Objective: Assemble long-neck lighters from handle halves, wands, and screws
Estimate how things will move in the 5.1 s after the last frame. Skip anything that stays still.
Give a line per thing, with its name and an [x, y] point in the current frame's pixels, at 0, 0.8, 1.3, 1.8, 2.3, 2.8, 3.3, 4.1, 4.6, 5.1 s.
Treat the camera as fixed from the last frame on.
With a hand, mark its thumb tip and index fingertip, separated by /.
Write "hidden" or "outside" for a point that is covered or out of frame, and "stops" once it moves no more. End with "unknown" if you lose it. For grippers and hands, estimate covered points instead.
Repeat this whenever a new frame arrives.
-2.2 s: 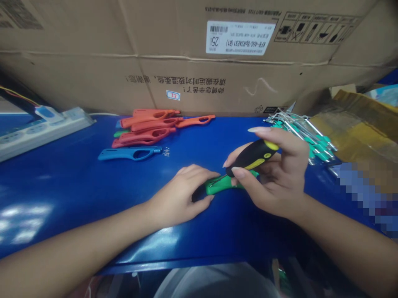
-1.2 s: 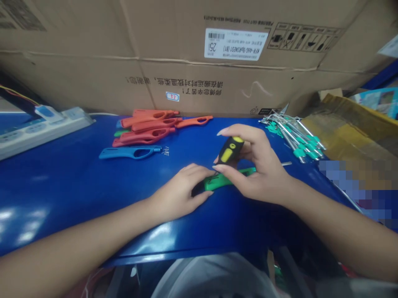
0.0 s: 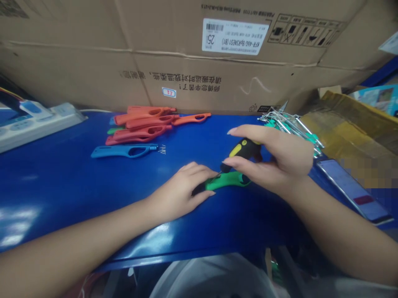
black and yellow screwdriver: [237, 156] [207, 153] [205, 142] [214, 127] [206, 130] [204, 124] [209, 130] [202, 128] [208, 128] [208, 134]
green long-neck lighter: [233, 179] [227, 180] [226, 172] [219, 160] stops
left hand: [216, 193]/[222, 179] [214, 192]/[220, 181] [208, 180]/[210, 172] [206, 174]/[208, 160] [203, 175]/[209, 162] [204, 175]/[211, 161] [205, 175]/[211, 162] [204, 175]/[210, 163] [204, 176]/[212, 164] [205, 177]/[208, 165]
right hand: [226, 158]/[221, 134] [218, 144]/[192, 135] [207, 148]/[191, 143] [208, 126]/[187, 112] [191, 140]/[190, 125] [207, 122]/[181, 107] [200, 129]/[191, 112] [207, 123]/[177, 115] [194, 139]/[187, 122] [208, 123]/[188, 122]

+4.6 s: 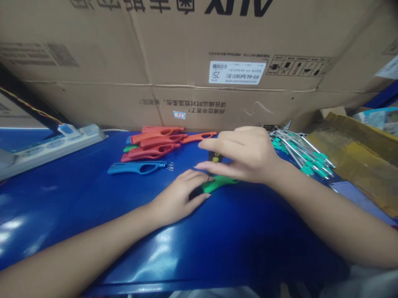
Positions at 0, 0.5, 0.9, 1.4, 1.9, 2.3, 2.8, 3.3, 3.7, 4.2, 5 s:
black and yellow screwdriver: [213, 158] [213, 161] [212, 165] [206, 163] [210, 161] [208, 163] [268, 110] [287, 151] [286, 153] [285, 156] [285, 156]
green long-neck lighter: [225, 180] [224, 180] [224, 181] [216, 188] [228, 187] [222, 187] [232, 180] [233, 180] [232, 181] [232, 182] [222, 144]
red handle half: [198, 136] [198, 136] [198, 136] [198, 136] [198, 136] [198, 136] [198, 136] [198, 136] [198, 136] [208, 155] [229, 200]
red handle half: [198, 138] [198, 138] [198, 138] [198, 138] [198, 138] [198, 138] [198, 138] [198, 138] [198, 138] [207, 158] [229, 203]
left hand: [210, 195]/[218, 183] [211, 196]/[214, 184] [210, 196]/[211, 188] [209, 196]/[214, 187] [208, 195]/[214, 186] [208, 195]/[213, 189] [209, 195]/[215, 180] [208, 194]/[216, 178] [202, 157]/[205, 146] unknown
right hand: [201, 163]/[195, 147] [213, 149]/[195, 147] [208, 154]/[195, 142] [206, 162]/[182, 145] [199, 167]/[191, 150] [206, 165]/[196, 161] [256, 110]/[253, 106] [282, 157]/[277, 153] [274, 164]/[260, 159] [260, 175]/[256, 174] [239, 148]/[240, 145]

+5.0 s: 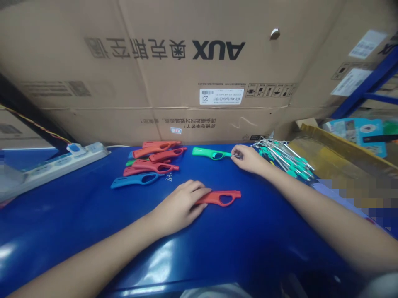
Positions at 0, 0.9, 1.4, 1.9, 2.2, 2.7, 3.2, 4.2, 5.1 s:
green long-neck lighter: [215, 154] [208, 146] stops
red handle half: [215, 197] [205, 194] [209, 187] [227, 192] [217, 201] [218, 204] [217, 197] stops
red handle half: [215, 199] [204, 196] [209, 189] [210, 184] [210, 184] [213, 183] stops
left hand: [205, 204]/[213, 192] [202, 202]/[209, 189] [203, 195]/[206, 183] [200, 193]/[204, 178] [201, 193]/[204, 179] [204, 202]/[212, 194] [199, 192]/[208, 189] [205, 202]/[209, 193] [206, 201]/[209, 192]
right hand: [230, 157]/[231, 154] [216, 179]/[215, 176] [219, 190]/[223, 191] [233, 186]/[237, 194] [227, 195]/[230, 192] [230, 192]/[228, 190] [251, 171]/[248, 168] [276, 159]/[279, 158] [283, 157]/[283, 155]

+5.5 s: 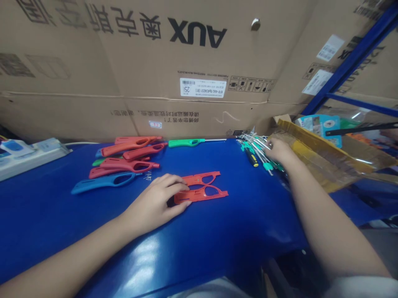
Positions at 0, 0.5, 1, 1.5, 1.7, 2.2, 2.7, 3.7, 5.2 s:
red handle half: [198, 195] [197, 195] [197, 195] [193, 197] [186, 202] [183, 201] [186, 200] [182, 203] [186, 204]
red handle half: [196, 179] [196, 179] [196, 179] [196, 179] [184, 183] [181, 183] [184, 184] stops
metal lighter wand with wires: hidden [271, 136] [267, 142] [258, 137] [240, 142] [210, 169] [211, 179] [213, 194] [215, 195]
left hand: [189, 201]/[191, 192] [186, 202]/[187, 196] [186, 202]/[188, 195] [181, 204]/[180, 200] [172, 210]/[172, 205] [184, 205]/[185, 190] [181, 199]/[178, 195] [176, 195]/[183, 190] [183, 210]/[190, 198]
right hand: [263, 150]/[264, 147] [268, 139]/[267, 137] [262, 147]/[265, 148] [254, 138]/[257, 142] [237, 145]/[241, 151] [214, 172]/[208, 170] [213, 180]/[207, 179] [211, 198]/[208, 199] [219, 192]/[219, 198]

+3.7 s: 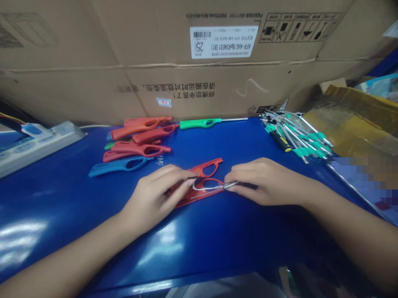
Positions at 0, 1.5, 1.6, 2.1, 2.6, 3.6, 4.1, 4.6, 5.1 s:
left hand: [190, 184]/[197, 179] [198, 200]/[205, 186] [197, 203]/[205, 185] [195, 197]/[205, 186] [195, 197]/[206, 185] [195, 197]/[207, 186] [195, 198]/[209, 186] [198, 191]/[204, 187] [200, 192]/[206, 190]
right hand: [231, 189]/[227, 189] [239, 182]/[239, 187] [240, 182]/[240, 188] [236, 192]/[230, 188] [226, 190]/[227, 192] [225, 188]/[227, 189] [226, 198]/[228, 193] [223, 195]/[230, 194] [223, 194]/[229, 194]

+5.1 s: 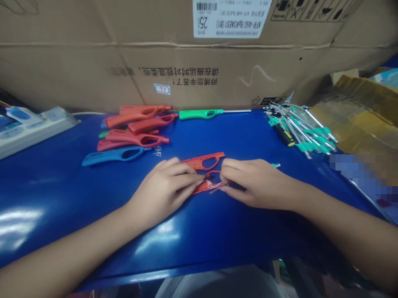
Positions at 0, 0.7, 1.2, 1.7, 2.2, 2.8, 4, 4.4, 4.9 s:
red handle half: [201, 187] [204, 187] [204, 188] [206, 191] [208, 191] [209, 193] stops
metal lighter wand with wires: [235, 178] [237, 176] [239, 176] [242, 178] [243, 179] [246, 181] stops
left hand: [199, 184]/[205, 182] [199, 188]/[203, 183] [198, 195]/[205, 180] [204, 199]/[212, 182] [204, 200]/[214, 185] [203, 201]/[215, 187] [204, 202]/[217, 191] [204, 202]/[216, 186] [204, 202]/[216, 186]
right hand: [222, 187]/[229, 187] [222, 179]/[217, 174] [224, 178]/[217, 176] [222, 182]/[218, 181] [223, 182]/[217, 181] [224, 184]/[220, 183] [230, 186]/[227, 191] [231, 186]/[226, 190] [227, 186]/[225, 187]

